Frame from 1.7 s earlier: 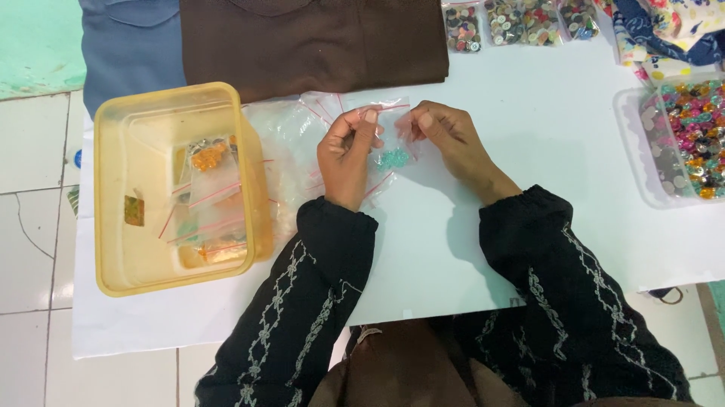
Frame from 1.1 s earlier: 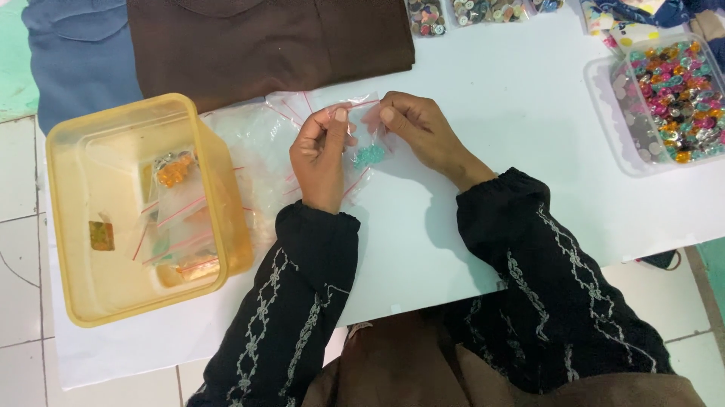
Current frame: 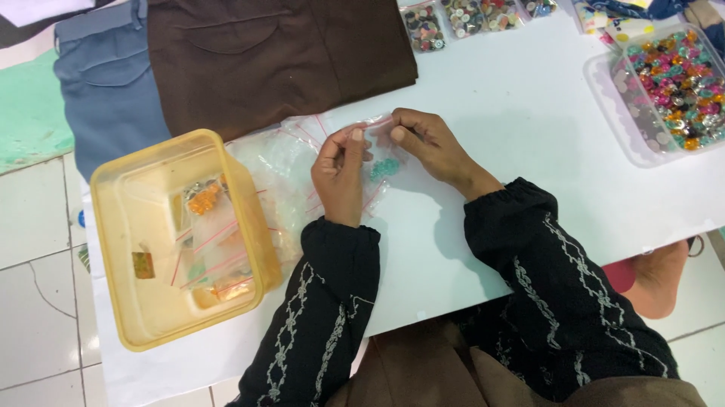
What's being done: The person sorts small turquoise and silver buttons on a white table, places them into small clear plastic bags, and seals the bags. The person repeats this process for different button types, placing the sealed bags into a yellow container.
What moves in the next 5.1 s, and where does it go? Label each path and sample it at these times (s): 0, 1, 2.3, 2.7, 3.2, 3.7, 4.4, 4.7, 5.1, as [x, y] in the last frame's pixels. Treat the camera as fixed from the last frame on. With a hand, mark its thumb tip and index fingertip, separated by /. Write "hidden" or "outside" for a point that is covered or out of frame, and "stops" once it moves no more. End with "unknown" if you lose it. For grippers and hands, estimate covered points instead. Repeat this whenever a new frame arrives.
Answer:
small clear bag of turquoise buttons: [381, 150] [376, 150] [376, 153] [385, 157] [457, 160] [493, 146] [496, 137] [498, 135] [503, 131]
left hand: [356, 132]/[360, 125] [366, 132]/[367, 127] [367, 130]/[368, 125] [377, 134]/[378, 129] [458, 141]/[459, 134] [475, 126]/[473, 122] [481, 122]/[482, 128] [484, 123]/[485, 118] [498, 137]/[489, 123]
right hand: [389, 126]/[383, 143] [404, 124]/[377, 132] [385, 128]/[382, 130] [389, 127]/[385, 134] [470, 146]/[461, 146] [507, 114]/[498, 118] [502, 117]/[499, 119] [503, 115]/[501, 118] [523, 93]/[518, 105]

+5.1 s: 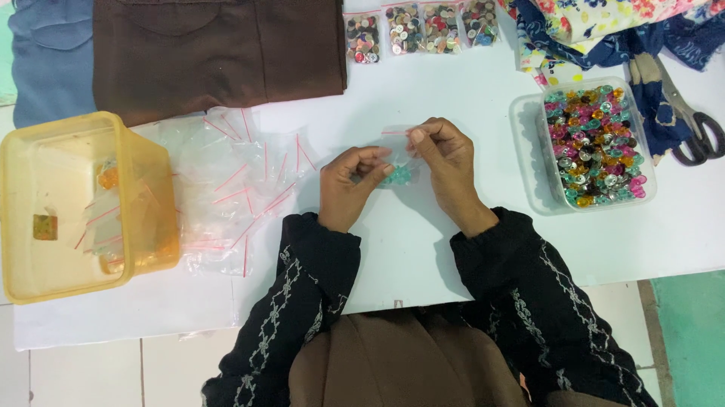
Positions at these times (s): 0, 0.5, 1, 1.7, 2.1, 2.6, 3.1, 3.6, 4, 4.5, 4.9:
small clear bag of turquoise buttons: [397, 162] [392, 163] [384, 165] [383, 167] [383, 169] [376, 161] [375, 174] [158, 238] [64, 211] [80, 189] hidden
left hand: [394, 166]/[388, 150] [403, 179]/[393, 153] [382, 160]/[381, 150] [381, 161]/[380, 159] [375, 155]/[379, 154] [369, 154]/[366, 145] [367, 179]/[368, 162] [130, 240]/[121, 226] [46, 229]/[55, 191] [60, 223]/[66, 192] [239, 188]/[244, 171]
right hand: [414, 129]/[411, 139] [410, 133]/[407, 141] [386, 156]/[389, 157] [384, 160]/[387, 159] [388, 156]/[384, 156] [392, 138]/[387, 144] [387, 148]/[385, 148] [159, 214]/[162, 216] [81, 220]/[58, 210] [206, 245]/[159, 215] [407, 247]/[395, 216]

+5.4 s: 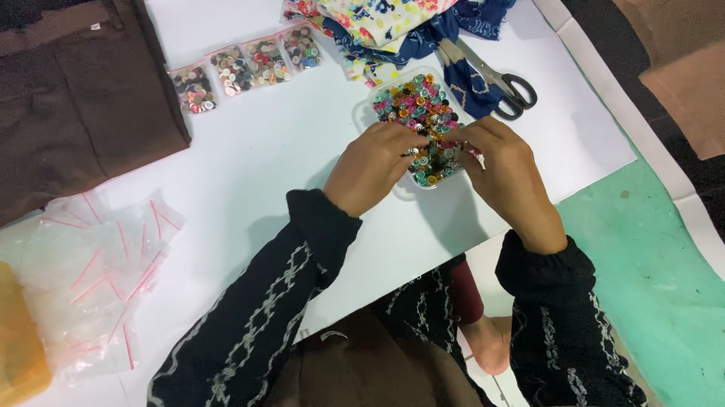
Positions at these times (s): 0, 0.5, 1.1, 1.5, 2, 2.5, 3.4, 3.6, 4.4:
bunch of silver buttons: hidden hidden hidden hidden [444, 113] [445, 109] [318, 191] [294, 197] [287, 202]
left hand: [409, 157]/[423, 141] [430, 136]/[435, 133] [420, 127]/[426, 111] [422, 125]/[410, 127] [434, 112]/[431, 116] [429, 107]/[431, 104] [294, 183]/[303, 175] [255, 192]/[274, 179] [287, 212]/[269, 176]
right hand: [461, 154]/[448, 137] [454, 149]/[448, 138] [439, 130]/[432, 117] [434, 137]/[427, 128] [447, 122]/[443, 106] [445, 119]/[443, 101] [321, 201]/[308, 198] [297, 206]/[276, 192] [292, 198]/[280, 195]

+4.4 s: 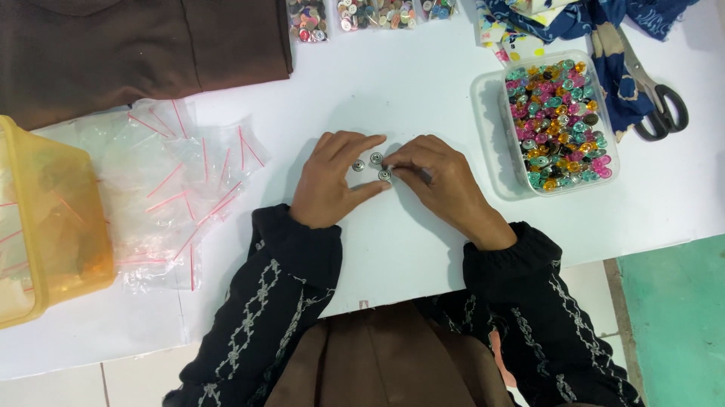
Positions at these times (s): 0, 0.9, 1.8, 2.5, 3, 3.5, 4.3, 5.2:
left hand: [386, 181]/[385, 138] [365, 165]/[379, 138] [368, 167]/[379, 146] [374, 160]/[386, 140] [542, 136]/[565, 114] [538, 114]/[551, 105] [556, 114]/[562, 107] [500, 139]/[497, 126]
right hand: [395, 168]/[386, 162] [387, 160]/[383, 155] [403, 166]/[398, 148] [407, 169]/[402, 150] [594, 128]/[593, 119] [567, 133]/[568, 122] [601, 128]/[603, 112] [496, 152]/[508, 131]

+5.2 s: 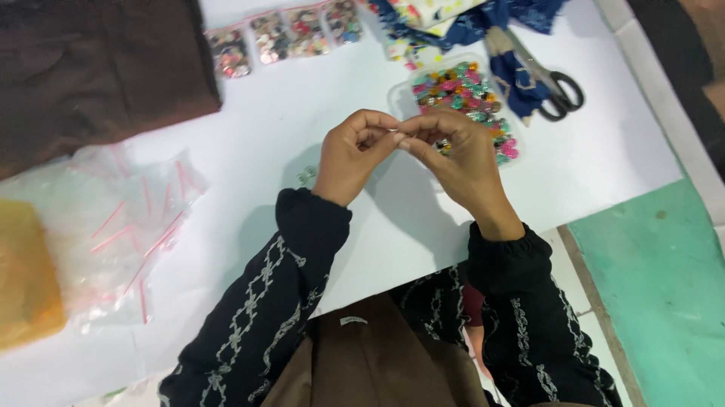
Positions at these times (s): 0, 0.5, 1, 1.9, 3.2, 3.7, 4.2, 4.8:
bunch of silver buttons: [308, 175] [313, 175] [289, 161] [291, 162] [291, 164] [307, 156] [300, 161] [306, 157]
few silver buttons: [395, 132] [329, 164] [303, 150] [312, 143] [306, 150] [310, 147] [302, 149] [316, 145]
left hand: [401, 136]/[397, 125] [324, 183]/[313, 157] [289, 164]/[286, 148] [287, 166]/[274, 149] [282, 178]/[270, 153] [297, 157]/[286, 148] [298, 166]/[285, 154] [298, 168]/[282, 150]
right hand: [396, 148]/[400, 127] [327, 177]/[318, 162] [297, 157]/[292, 148] [307, 142]/[305, 142] [300, 158]/[292, 145] [299, 161]/[286, 134] [293, 156]/[286, 146] [304, 162]/[295, 141]

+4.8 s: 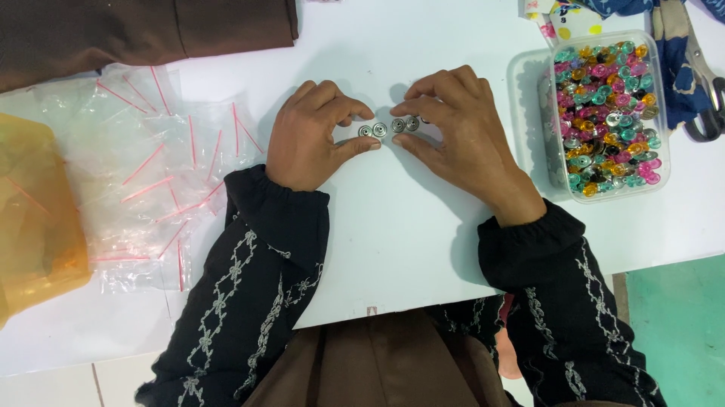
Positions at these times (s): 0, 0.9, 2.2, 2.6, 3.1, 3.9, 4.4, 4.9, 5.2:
bunch of silver buttons: [389, 127] [383, 127] [386, 127] [375, 130] [384, 129] [400, 124] stops
few silver buttons: [417, 121] [416, 119] [433, 121] [431, 124] [429, 126] [424, 109] [410, 115] hidden hidden
left hand: [382, 143]/[368, 117] [381, 141]/[369, 119] [377, 144]/[370, 119] [377, 144]/[370, 119] [373, 138]/[371, 120] [391, 144]/[371, 106] [388, 133]/[385, 114] stops
right hand: [394, 138]/[394, 111] [405, 123]/[398, 109] [418, 127]/[417, 117] [388, 131]/[385, 115] [408, 136]/[402, 114] [423, 110]/[414, 96] [420, 116]/[403, 100] [418, 135]/[408, 116] [413, 138]/[403, 116]

